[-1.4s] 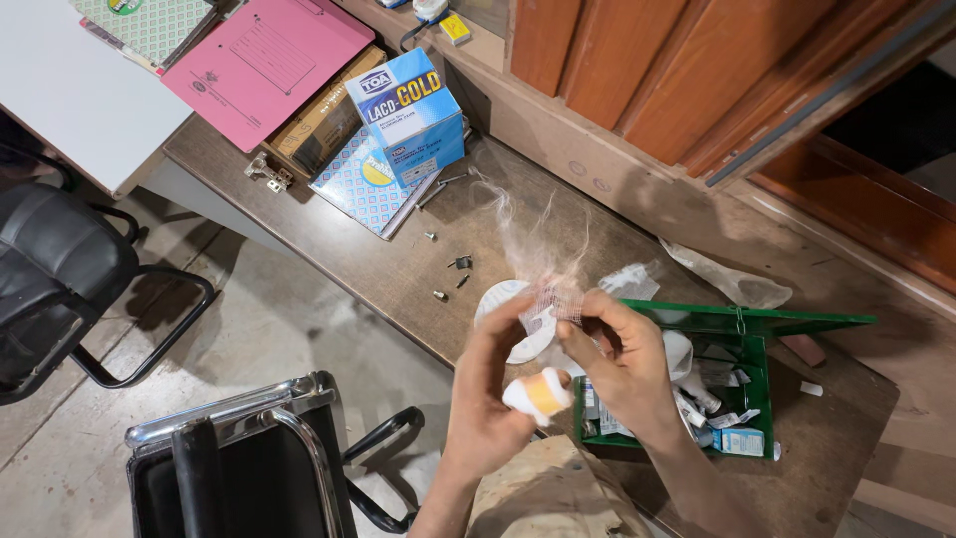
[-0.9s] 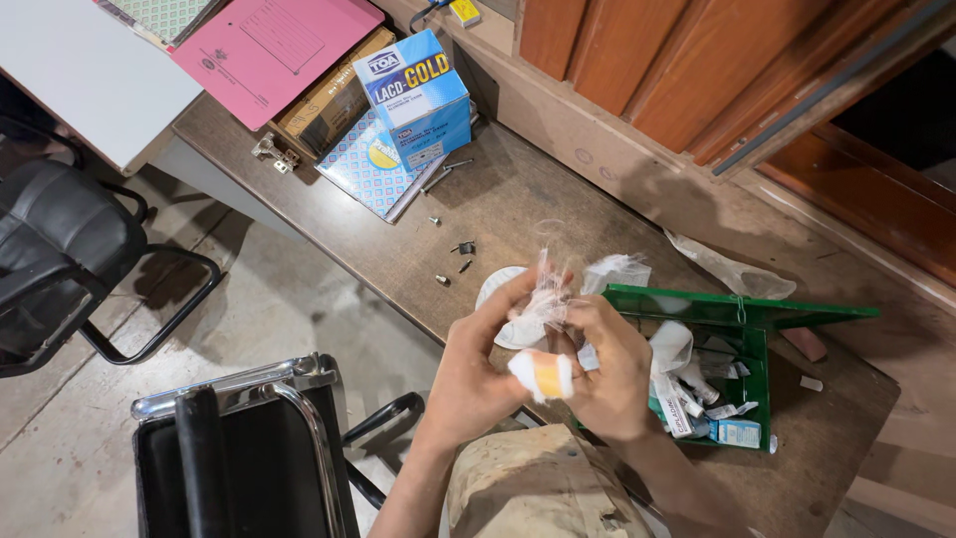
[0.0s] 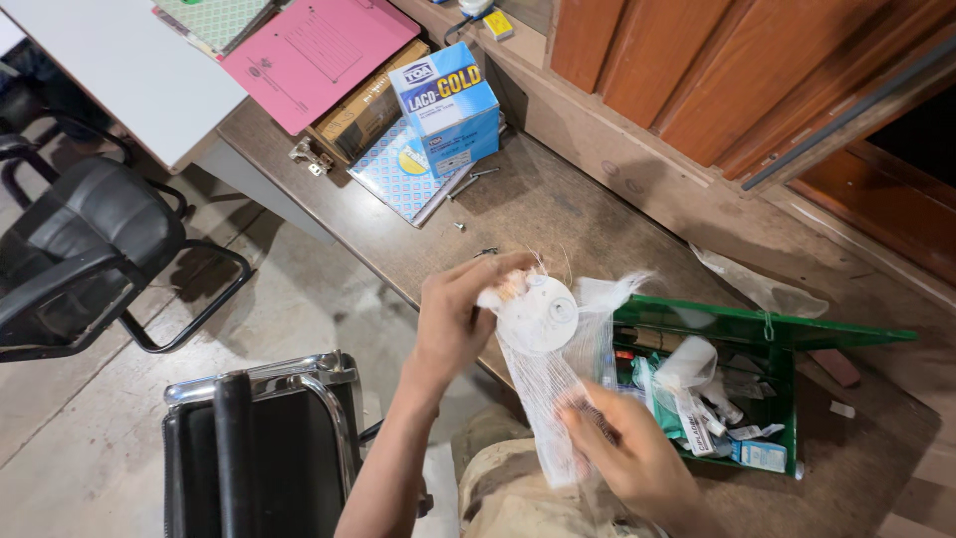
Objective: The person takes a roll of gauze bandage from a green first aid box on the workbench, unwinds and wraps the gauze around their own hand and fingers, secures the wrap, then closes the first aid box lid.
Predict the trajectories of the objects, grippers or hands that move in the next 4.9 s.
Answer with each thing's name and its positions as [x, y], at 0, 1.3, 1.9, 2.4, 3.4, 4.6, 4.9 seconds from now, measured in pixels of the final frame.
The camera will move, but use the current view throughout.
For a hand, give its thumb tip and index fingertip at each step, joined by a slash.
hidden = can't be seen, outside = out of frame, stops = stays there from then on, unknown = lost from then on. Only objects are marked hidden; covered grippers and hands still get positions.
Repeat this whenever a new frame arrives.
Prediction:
white gauze bandage strip: [541, 381] [574, 378] [644, 348] [607, 302] [531, 370] [647, 403] [625, 355]
left hand: [487, 304]/[527, 259] [527, 309]/[577, 290] [558, 411]/[591, 347] [520, 405]/[571, 371] [503, 335]/[529, 292] [550, 350]/[542, 321] [573, 411]/[591, 397]
right hand: [576, 425]/[572, 394] [600, 424]/[593, 393] [774, 381]/[692, 267] [737, 227]/[637, 240] [533, 374]/[515, 401] [665, 309]/[613, 317] [657, 235]/[609, 215]

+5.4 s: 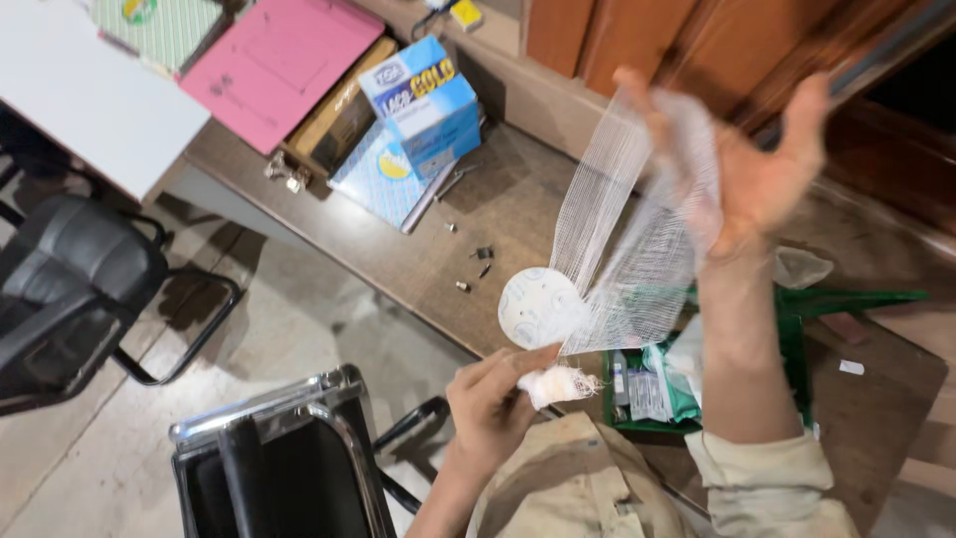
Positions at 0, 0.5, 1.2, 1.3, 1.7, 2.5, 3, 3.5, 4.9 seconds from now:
white gauze bandage strip: [635, 247] [656, 261] [548, 335] [523, 331] [542, 316] [528, 330] [586, 355] [573, 345] [582, 361]
left hand: [538, 383]/[549, 351] [496, 351]/[494, 326] [496, 319]/[492, 309] [496, 317]/[490, 310] [482, 338]/[487, 307] [528, 309]/[542, 277] [592, 359]/[612, 340] [557, 371]/[551, 319] [554, 387]/[553, 327]
right hand: [826, 95]/[641, 109] [690, 278]/[650, 242] [529, 376]/[545, 299] [527, 355]/[524, 332] [574, 300]/[567, 344] [553, 411]/[533, 373] [565, 353]/[558, 336] [592, 325]/[573, 309] [587, 369]/[591, 351]

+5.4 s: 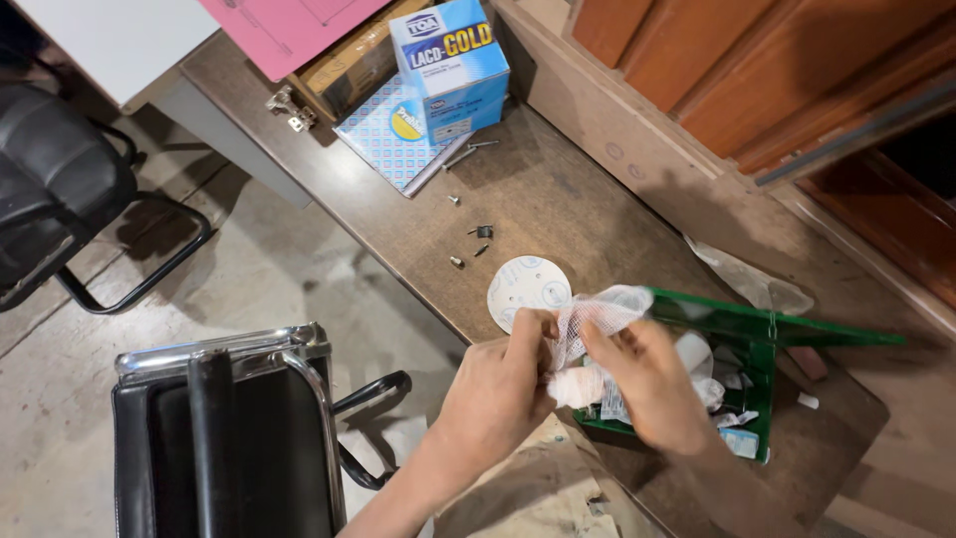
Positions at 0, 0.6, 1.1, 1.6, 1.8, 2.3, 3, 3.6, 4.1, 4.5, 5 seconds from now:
white gauze bandage strip: [583, 336] [594, 381] [615, 351] [659, 294] [559, 319] [577, 348] [609, 354] [567, 332] [532, 344] [512, 384] [467, 351]
left hand: [541, 384]/[546, 330] [512, 317]/[498, 290] [562, 371]/[552, 322] [538, 407]/[551, 342] [534, 394]/[526, 332] [533, 423]/[511, 296] [570, 383]/[554, 310] [565, 417]/[542, 321] [543, 400]/[475, 292] [533, 350]/[478, 266] [497, 322]/[477, 308]
right hand: [594, 337]/[574, 339] [584, 455]/[554, 436] [585, 389]/[567, 365] [747, 242]/[742, 228] [807, 218]/[828, 212] [608, 307]/[580, 336] [609, 400]/[600, 381] [635, 260]/[584, 266] [541, 323]/[533, 328] [533, 412]/[527, 419] [564, 420]/[592, 381]

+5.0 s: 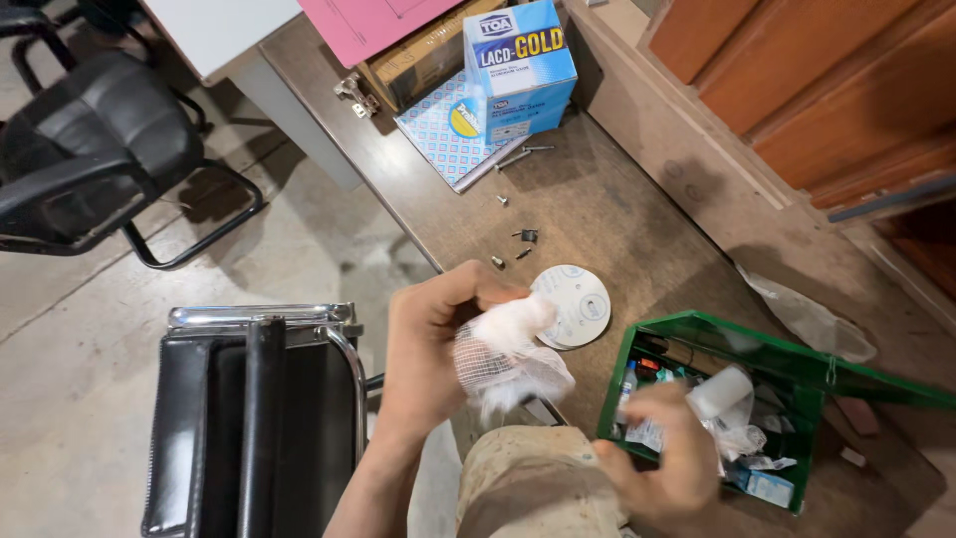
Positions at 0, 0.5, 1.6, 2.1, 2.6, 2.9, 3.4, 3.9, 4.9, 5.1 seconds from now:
white gauze bandage strip: [505, 356] [558, 379] [586, 380] [650, 409] [609, 349] [629, 338] [588, 400] [596, 411] [784, 533] outside
left hand: [539, 330]/[520, 313] [591, 331]/[577, 317] [596, 438]/[594, 407] [594, 422]/[580, 410] [597, 390]/[565, 381] [594, 390]/[578, 386] [588, 379]/[568, 378] [619, 417]/[633, 394] outside/[811, 516] [836, 506]/[849, 490]
right hand: [590, 439]/[624, 403] [580, 420]/[567, 424] [619, 383]/[598, 367] [696, 388]/[672, 372] [604, 362]/[620, 348] [630, 357]/[648, 356] [610, 465]/[597, 423] [609, 449]/[606, 427] outside outside

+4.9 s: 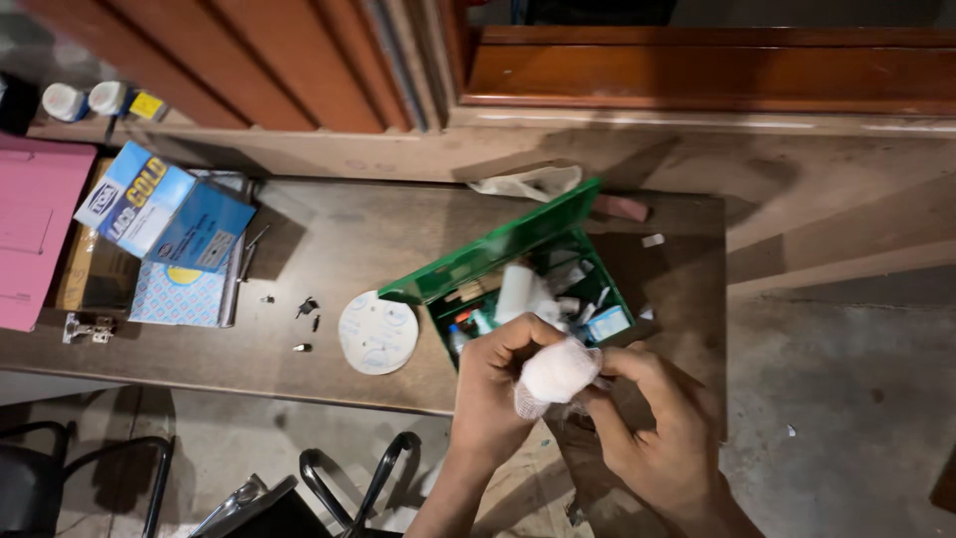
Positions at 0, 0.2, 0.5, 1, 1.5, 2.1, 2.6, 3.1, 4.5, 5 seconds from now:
white gauze bandage strip: [557, 374] [590, 344] [597, 328] [614, 334] [649, 357] [682, 391] [690, 387] [686, 413] [558, 352] [571, 389]
left hand: [574, 363]/[558, 348] [572, 323]/[563, 307] [592, 301]/[592, 257] [630, 314]/[625, 272] [695, 367]/[668, 291] [722, 402]/[690, 362] [686, 400]/[661, 391] [717, 418]/[692, 399] [533, 316]/[515, 313] [586, 360]/[550, 360]
right hand: [583, 394]/[601, 366] [657, 406]/[643, 393] [647, 408]/[639, 358] [643, 358]/[620, 357] [661, 331]/[662, 328] [739, 318]/[730, 300] [716, 345]/[709, 347] [713, 354]/[715, 344] [640, 453]/[685, 461] [617, 366]/[608, 360]

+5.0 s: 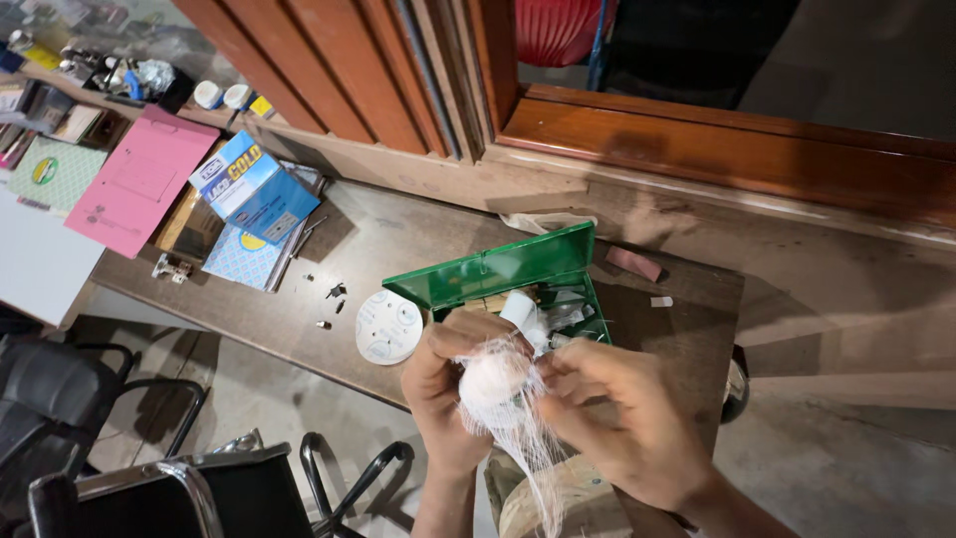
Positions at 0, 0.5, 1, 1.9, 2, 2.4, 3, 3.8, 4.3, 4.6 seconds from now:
white gauze bandage strip: [505, 396] [549, 436] [534, 414] [537, 395] [549, 394] [553, 385] [536, 377] [585, 393] [613, 403] [612, 391]
left hand: [517, 369]/[487, 361] [567, 409]/[535, 317] [539, 393]/[523, 373] [545, 380]/[527, 345] [555, 381]/[532, 346] [563, 377]/[536, 332] [552, 358]/[542, 346] [606, 376]/[560, 346] [574, 376]/[566, 347] [581, 374]/[582, 351]
right hand: [558, 391]/[554, 385] [555, 370]/[563, 355] [610, 378]/[584, 415] [582, 420]/[587, 371] [567, 409]/[582, 370] [586, 392]/[588, 364] [596, 398]/[583, 402] [617, 359]/[594, 342] [603, 347]/[590, 345] [623, 328]/[625, 328]

